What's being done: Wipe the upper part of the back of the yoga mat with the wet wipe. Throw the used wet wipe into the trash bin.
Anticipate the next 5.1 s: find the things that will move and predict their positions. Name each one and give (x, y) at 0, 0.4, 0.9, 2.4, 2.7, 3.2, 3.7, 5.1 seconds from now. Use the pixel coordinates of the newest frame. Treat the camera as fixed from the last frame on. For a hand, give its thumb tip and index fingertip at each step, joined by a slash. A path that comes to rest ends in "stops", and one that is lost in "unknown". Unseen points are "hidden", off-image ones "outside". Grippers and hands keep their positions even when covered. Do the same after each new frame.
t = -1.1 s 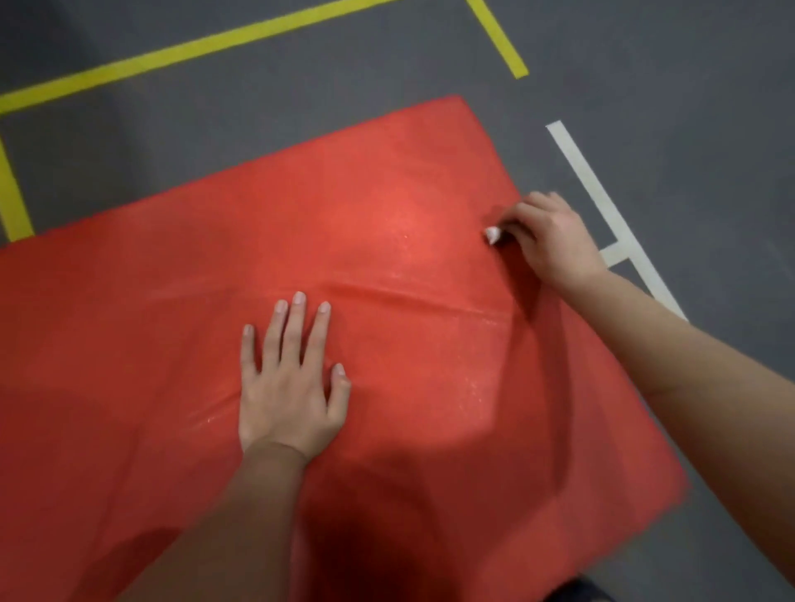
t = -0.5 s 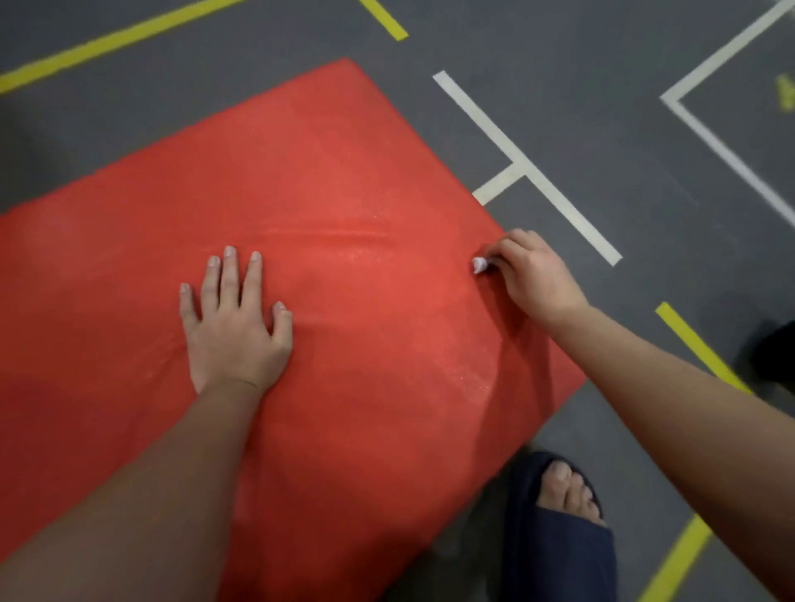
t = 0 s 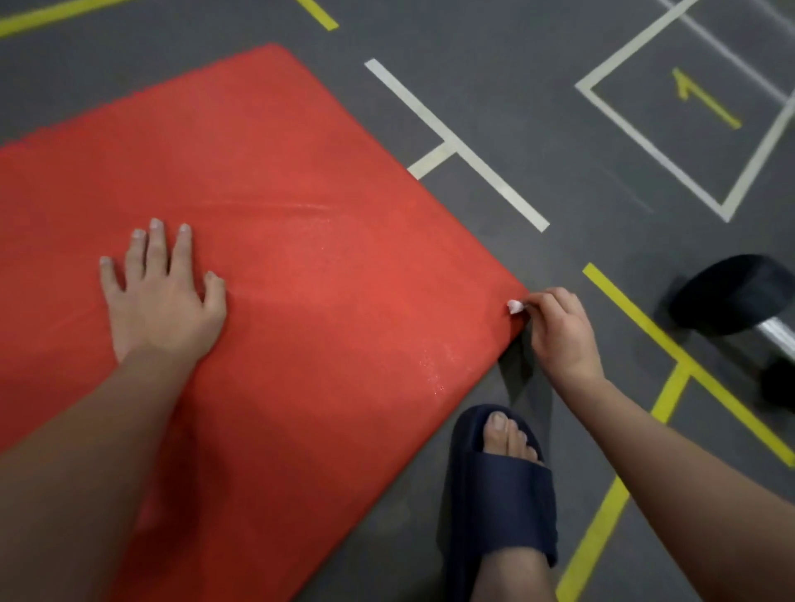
crumpled white wet wipe: (515, 307) (498, 279) (407, 194) (303, 68) (288, 139) (128, 250) hidden hidden
left hand: (208, 275)/(174, 229) (206, 276)/(173, 229) (206, 279)/(175, 232) (211, 287)/(179, 234) (211, 278)/(181, 228) (37, 325)/(56, 272) unknown
right hand: (532, 312)/(528, 307) (512, 275)/(506, 273) (413, 184)/(410, 181) (320, 67)/(327, 73) (310, 142)/(314, 145) (148, 254)/(161, 242) unknown

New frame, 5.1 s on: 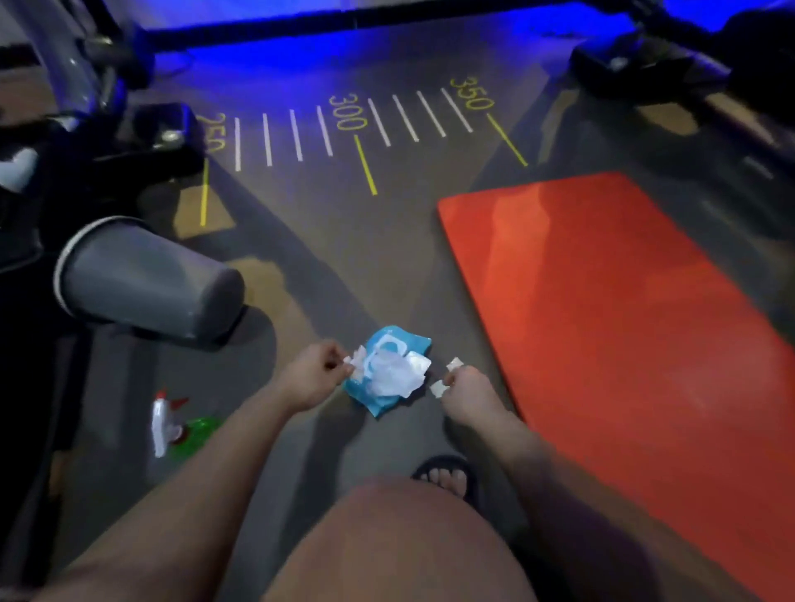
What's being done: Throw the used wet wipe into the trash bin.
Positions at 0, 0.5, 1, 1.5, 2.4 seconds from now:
crumpled white wet wipe: (356, 362) (349, 364) (307, 291) (217, 289) (250, 296)
gray trash bin with white rim: (149, 281) (149, 281) (149, 281) (146, 281) (182, 265)
left hand: (347, 368)/(340, 371) (343, 367)/(338, 368) (306, 306)/(293, 302) (124, 295)/(108, 294) (176, 256)/(109, 237)
right hand: (448, 391)/(447, 394) (446, 406)/(439, 406) (313, 286)/(319, 280) (224, 282)/(223, 286) (251, 289)/(257, 293)

